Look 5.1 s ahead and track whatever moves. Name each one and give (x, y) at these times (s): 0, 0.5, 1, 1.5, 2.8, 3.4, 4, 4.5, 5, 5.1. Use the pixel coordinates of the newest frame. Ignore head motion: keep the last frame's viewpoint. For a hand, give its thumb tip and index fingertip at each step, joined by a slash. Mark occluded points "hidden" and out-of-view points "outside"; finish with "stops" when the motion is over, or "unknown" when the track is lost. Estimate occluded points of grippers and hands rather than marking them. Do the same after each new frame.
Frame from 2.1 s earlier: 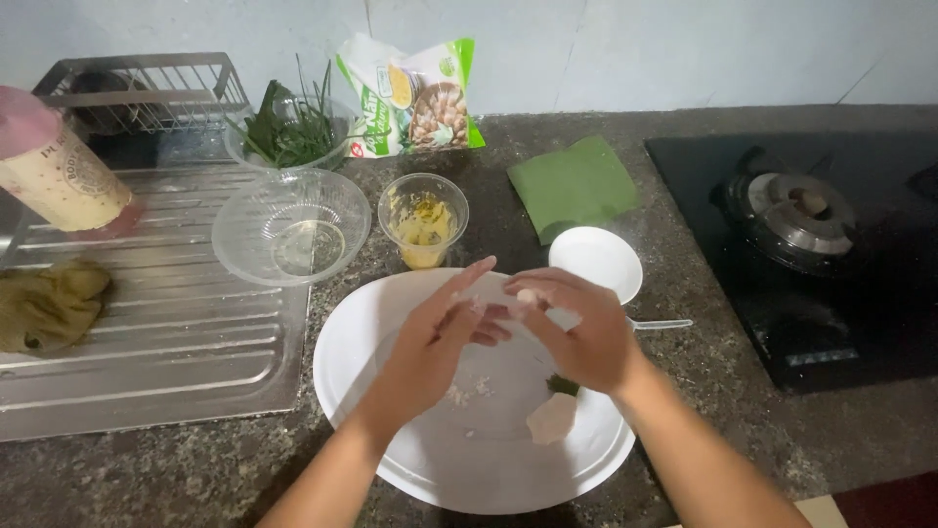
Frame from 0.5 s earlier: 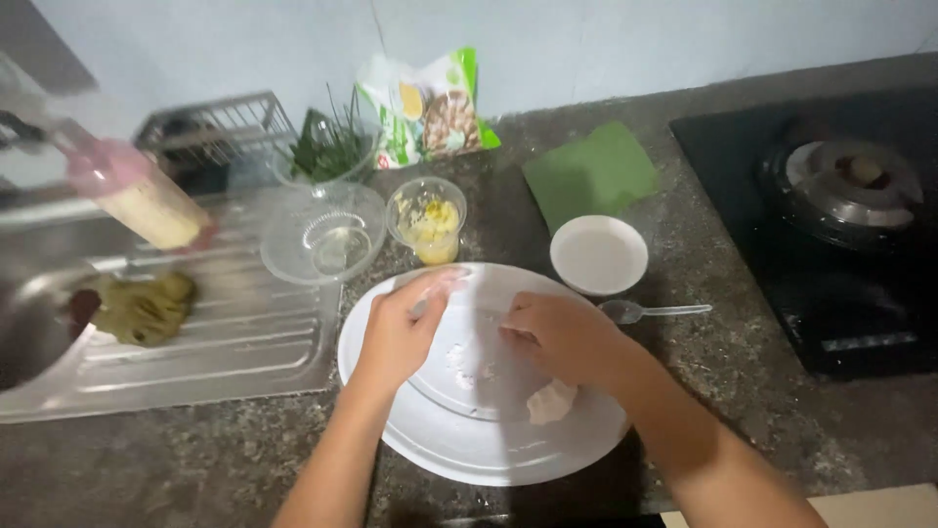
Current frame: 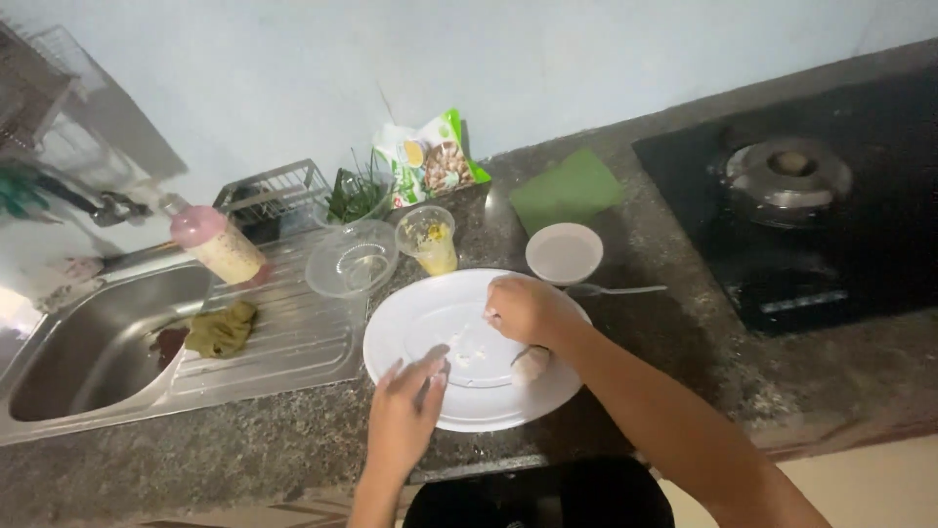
left hand: (442, 380)/(446, 352) (455, 398)/(462, 374) (451, 358)/(445, 342) (455, 349)/(451, 338) (454, 293)/(459, 293) (453, 293)/(461, 293) (451, 297)/(470, 296) (451, 290)/(460, 309) (447, 291)/(460, 289) (446, 291)/(458, 288)
right hand: (488, 318)/(494, 315) (479, 296)/(502, 294) (470, 338)/(474, 343) (465, 351)/(467, 352) (467, 292)/(464, 293) (460, 289)/(459, 288) (452, 284)/(459, 283) (453, 290)/(457, 294) (455, 292)/(452, 289) (454, 298)/(449, 286)

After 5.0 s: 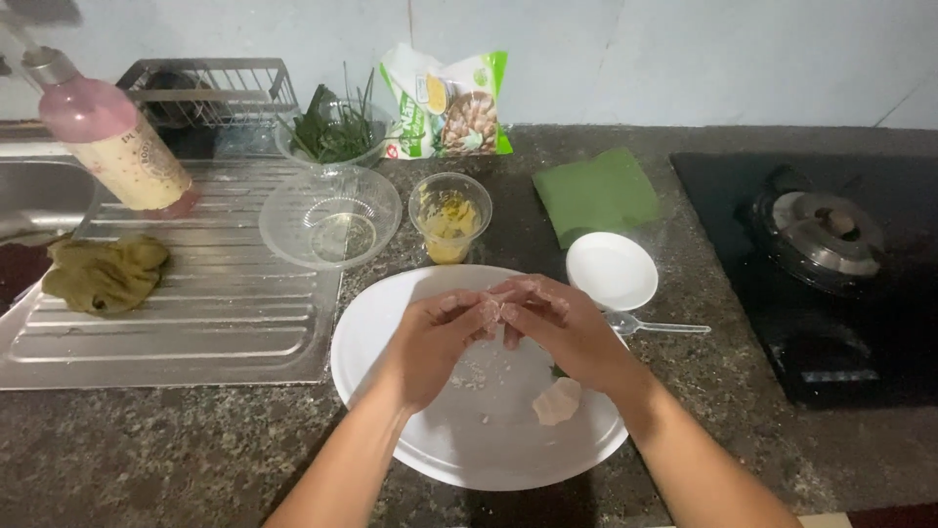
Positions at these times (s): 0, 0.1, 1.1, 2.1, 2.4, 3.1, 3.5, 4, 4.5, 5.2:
small white dough ball: (494, 305) (493, 308) (501, 311) (500, 306) (514, 329) (514, 335) (510, 337) (508, 307) (497, 303) (508, 301)
left hand: (499, 308)/(513, 306) (497, 308)/(510, 303) (502, 315)/(511, 317) (499, 308)/(501, 327) (475, 296)/(482, 298) (471, 306)/(477, 294) (490, 304)/(492, 290) (485, 294)/(484, 280) (490, 302)/(496, 289) (499, 317)/(510, 284)
right hand: (507, 309)/(495, 300) (505, 318)/(494, 296) (506, 318)/(500, 305) (515, 308)/(499, 299) (538, 292)/(527, 286) (516, 335)/(511, 331) (516, 342)/(516, 344) (522, 310)/(513, 301) (507, 303)/(497, 298) (510, 296)/(509, 295)

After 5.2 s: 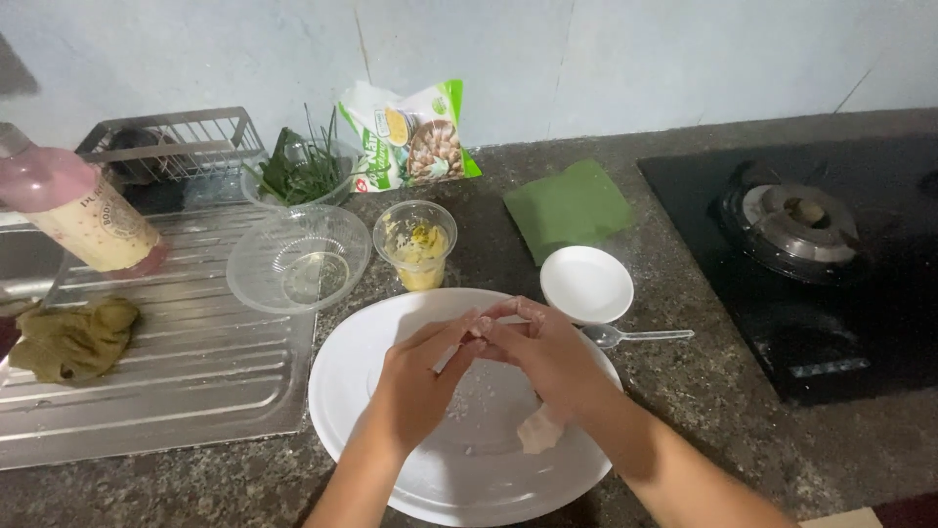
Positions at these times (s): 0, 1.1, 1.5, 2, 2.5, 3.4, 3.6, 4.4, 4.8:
left hand: (472, 346)/(480, 310) (467, 333)/(485, 320) (467, 330)/(487, 324) (471, 332)/(491, 330) (477, 329)/(494, 328) (486, 334)/(496, 327) (487, 334)/(493, 330) (478, 339)/(498, 342) (484, 341)/(507, 352)
right hand: (479, 323)/(479, 322) (479, 339)/(471, 315) (478, 340)/(472, 321) (479, 342)/(471, 325) (478, 350)/(471, 331) (473, 357)/(474, 340) stops

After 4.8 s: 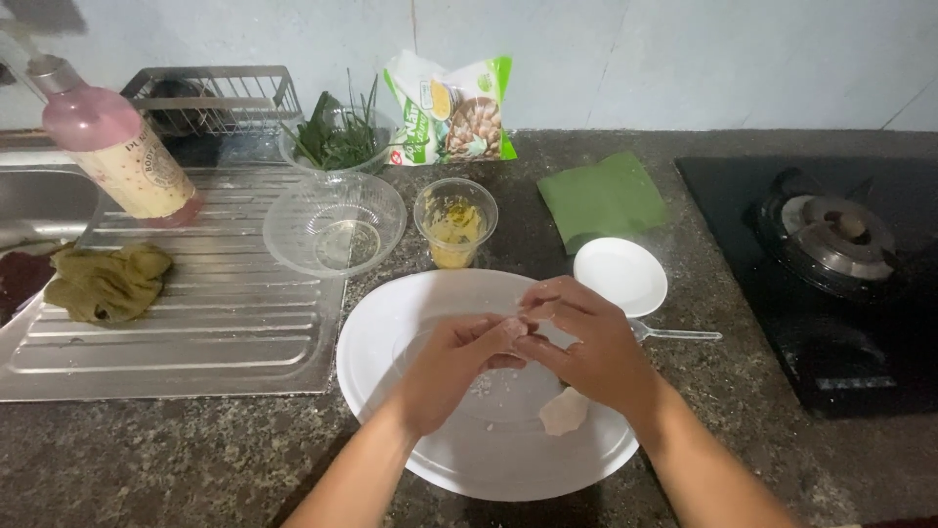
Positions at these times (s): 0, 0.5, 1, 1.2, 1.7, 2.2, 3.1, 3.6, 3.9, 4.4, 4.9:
left hand: (524, 321)/(544, 335) (511, 307)/(541, 326) (506, 308)/(539, 330) (499, 305)/(535, 327) (504, 306)/(536, 317) (506, 308)/(537, 316) (507, 305)/(538, 309) (505, 305)/(542, 317) (509, 311)/(541, 322) stops
right hand: (515, 340)/(516, 321) (510, 345)/(508, 320) (514, 333)/(506, 312) (517, 324)/(506, 308) (515, 320)/(502, 306) (515, 319)/(503, 307) (507, 327)/(494, 310) (513, 320)/(503, 315) (508, 326)/(496, 308) stops

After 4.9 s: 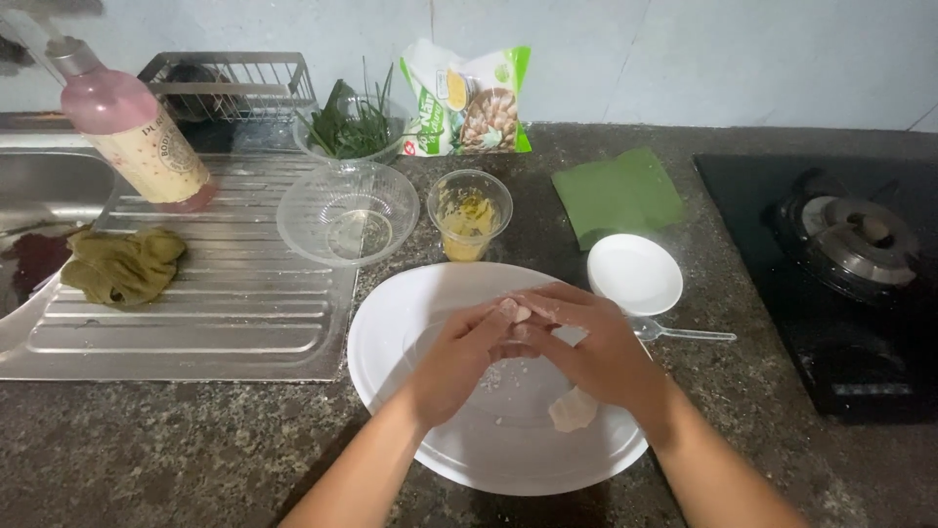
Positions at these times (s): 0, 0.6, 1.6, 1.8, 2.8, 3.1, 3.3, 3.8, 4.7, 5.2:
left hand: (519, 300)/(551, 319) (523, 302)/(555, 340) (534, 310)/(558, 337) (541, 313)/(553, 350) (533, 313)/(549, 337) (529, 302)/(553, 334) (519, 299)/(550, 338) (500, 292)/(525, 326) (505, 306)/(508, 348) (520, 313)/(508, 354)
right hand: (519, 328)/(508, 300) (519, 325)/(505, 302) (517, 337)/(506, 300) (510, 338)/(504, 296) (503, 358)/(513, 291) (505, 354)/(509, 288) (503, 353)/(507, 289) (520, 350)/(504, 291) (517, 340)/(517, 315) (526, 332)/(507, 316)

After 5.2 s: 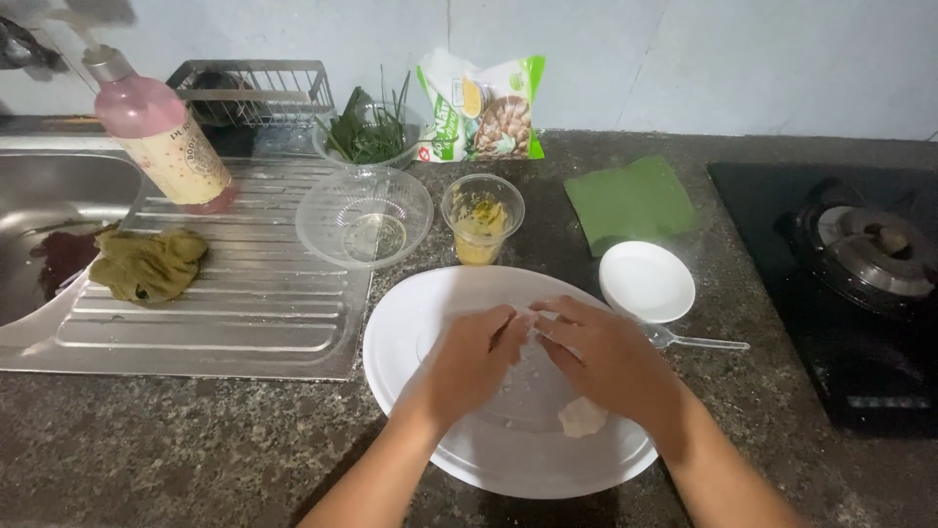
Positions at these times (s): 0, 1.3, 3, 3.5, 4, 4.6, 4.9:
small white dough ball: (531, 320) hidden hidden hidden (494, 337) (485, 327) (483, 324)
left hand: (531, 316)/(518, 357) (504, 297)/(509, 298) (499, 333)/(509, 367) (525, 297)/(550, 297) (522, 301)/(557, 298) (517, 298)/(542, 307) (514, 291)/(539, 306)
right hand: (537, 335)/(518, 319) (542, 336)/(539, 347) (595, 307)/(572, 317) (566, 294)/(540, 292) (543, 330)/(539, 321) (554, 319)/(557, 328) (566, 304)/(549, 320)

